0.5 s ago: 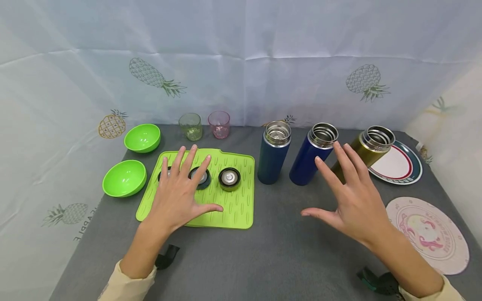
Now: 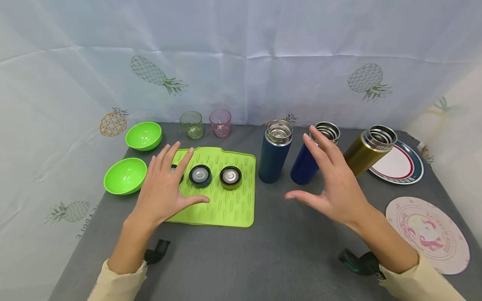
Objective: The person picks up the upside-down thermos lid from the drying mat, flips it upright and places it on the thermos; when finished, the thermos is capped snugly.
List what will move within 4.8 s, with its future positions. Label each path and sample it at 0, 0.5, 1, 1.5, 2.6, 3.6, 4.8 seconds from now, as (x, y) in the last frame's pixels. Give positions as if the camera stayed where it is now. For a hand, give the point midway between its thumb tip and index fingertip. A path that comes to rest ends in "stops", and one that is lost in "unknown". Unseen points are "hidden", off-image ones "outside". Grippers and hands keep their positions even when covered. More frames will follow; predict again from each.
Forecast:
matte dark blue thermos lid: (173, 174) (173, 174) (172, 176) (173, 171) (219, 177) (225, 173) (228, 171)
left hand: (198, 178) (181, 170) (171, 174) (173, 170) (224, 179) (227, 177) (223, 170)
right hand: (299, 167) (292, 157) (280, 167) (256, 177) (229, 172) (234, 172) (239, 170)

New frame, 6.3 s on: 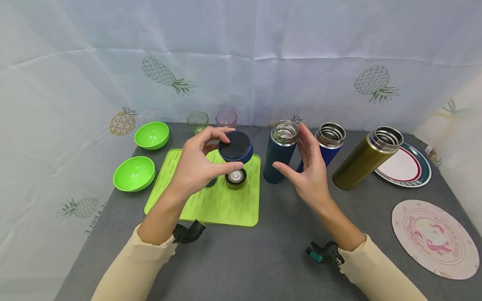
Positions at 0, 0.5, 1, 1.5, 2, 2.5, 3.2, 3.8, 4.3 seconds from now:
matte dark blue thermos lid: (236, 147) (248, 133) (248, 134) (252, 143) (258, 147) (262, 150) (262, 148) (264, 146) (266, 144)
dark teal thermos: (280, 153) (280, 153) (275, 158) (271, 164) (271, 166) (271, 168) (270, 167) (270, 165) (271, 163)
left hand: (233, 154) (249, 137) (248, 139) (251, 149) (258, 154) (261, 157) (266, 155) (264, 155) (270, 152)
right hand: (290, 145) (288, 139) (276, 149) (268, 155) (266, 157) (267, 157) (266, 155) (268, 154) (271, 152)

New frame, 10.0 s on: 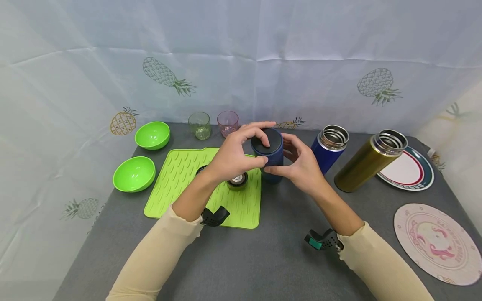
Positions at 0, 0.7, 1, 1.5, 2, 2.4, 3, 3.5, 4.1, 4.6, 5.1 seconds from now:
matte dark blue thermos lid: (267, 143) (267, 144) (267, 143) (267, 143) (268, 143) (268, 143) (272, 138) (276, 137) (279, 134) (284, 132) (284, 131)
left hand: (268, 153) (267, 152) (270, 150) (271, 149) (276, 147) (272, 151) (274, 144) (275, 143) (279, 138) (285, 136) (285, 137)
right hand: (271, 151) (270, 152) (271, 151) (271, 153) (271, 151) (272, 152) (274, 148) (278, 147) (279, 145) (283, 143) (285, 143)

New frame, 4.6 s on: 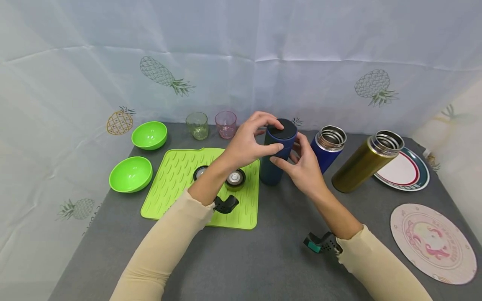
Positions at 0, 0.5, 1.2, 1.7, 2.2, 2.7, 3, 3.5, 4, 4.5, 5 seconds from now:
glossy royal blue thermos lid: (202, 175) (202, 175) (202, 175) (206, 176) (213, 162) (223, 159) (235, 158) (254, 159) (264, 159) (284, 156) (299, 148)
left hand: (283, 137) (283, 137) (219, 156) (210, 176) (216, 164) (233, 156) (245, 156) (251, 161) (259, 162) (277, 161) (293, 155)
right hand: (281, 143) (283, 143) (292, 150) (294, 160) (288, 163) (277, 164) (274, 162) (275, 155) (279, 157) (297, 154) (327, 143)

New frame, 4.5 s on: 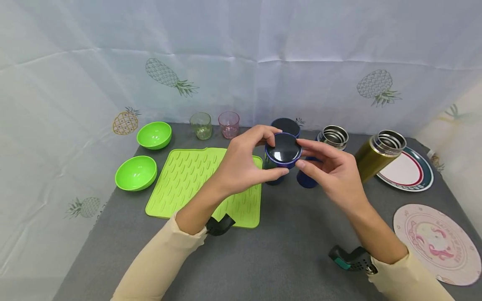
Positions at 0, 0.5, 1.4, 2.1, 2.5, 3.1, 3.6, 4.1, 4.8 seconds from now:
glossy royal blue thermos lid: (283, 150) (297, 143) (324, 123) (335, 132) (340, 140) (338, 146) (334, 149) stops
royal blue thermos: (319, 158) (319, 158) (319, 158) (319, 164) (319, 172) (323, 178) (321, 178) stops
left hand: (279, 160) (294, 153) (327, 131) (339, 140) (345, 150) (342, 154) (338, 155) (337, 161) (336, 160)
right hand: (299, 153) (328, 142) (339, 143) (333, 149) (336, 152) (336, 156) (334, 158) stops

